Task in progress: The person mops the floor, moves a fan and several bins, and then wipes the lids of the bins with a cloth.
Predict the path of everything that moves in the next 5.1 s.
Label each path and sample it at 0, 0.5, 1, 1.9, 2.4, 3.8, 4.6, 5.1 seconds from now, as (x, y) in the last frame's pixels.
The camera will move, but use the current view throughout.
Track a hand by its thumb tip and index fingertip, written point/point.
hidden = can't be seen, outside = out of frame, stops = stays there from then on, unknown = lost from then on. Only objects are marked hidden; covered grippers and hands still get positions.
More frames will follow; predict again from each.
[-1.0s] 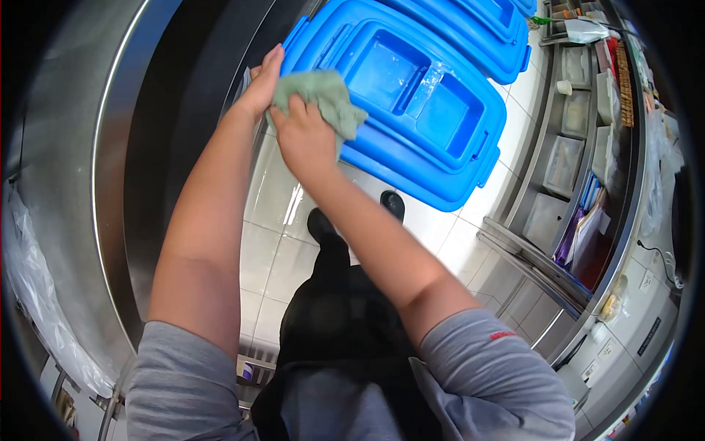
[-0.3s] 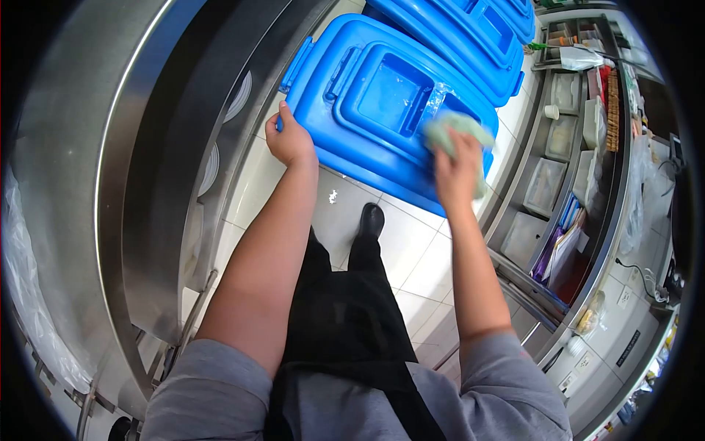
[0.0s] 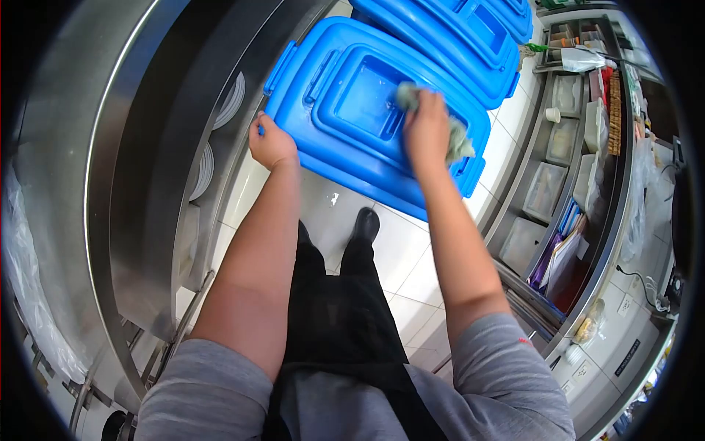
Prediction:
light green cloth: (443, 127) (415, 95) (345, 105) (442, 115) (428, 145) (341, 99) (334, 103) (338, 110)
right hand: (412, 110)/(416, 97) (402, 70)/(409, 52) (311, 145)/(304, 128) (422, 128)/(429, 105) (443, 139)/(441, 130) (353, 107)/(369, 85) (358, 106)/(366, 78) (357, 104)/(368, 96)

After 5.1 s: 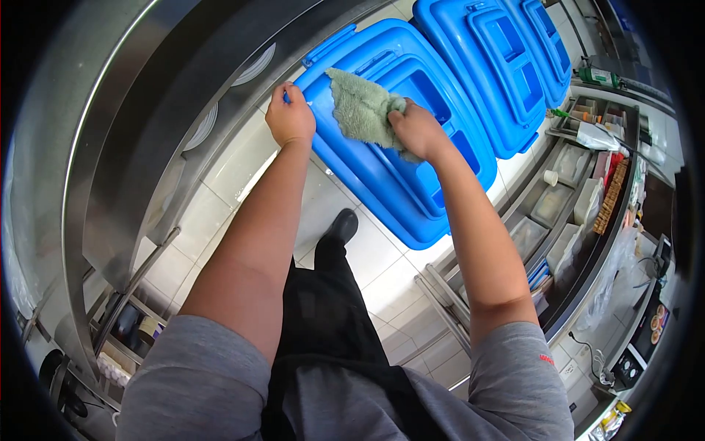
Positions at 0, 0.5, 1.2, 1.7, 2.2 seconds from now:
light green cloth: (368, 112) (377, 91) (372, 90) (331, 104) (456, 73)
left hand: (290, 84)/(289, 85) (289, 85)/(288, 84) (292, 79)/(292, 82) (243, 116)/(234, 115) (281, 85)/(285, 100)
right hand: (391, 113)/(401, 109) (412, 78)/(404, 72) (405, 57)/(398, 49) (333, 59)/(317, 47) (465, 50)/(461, 46)

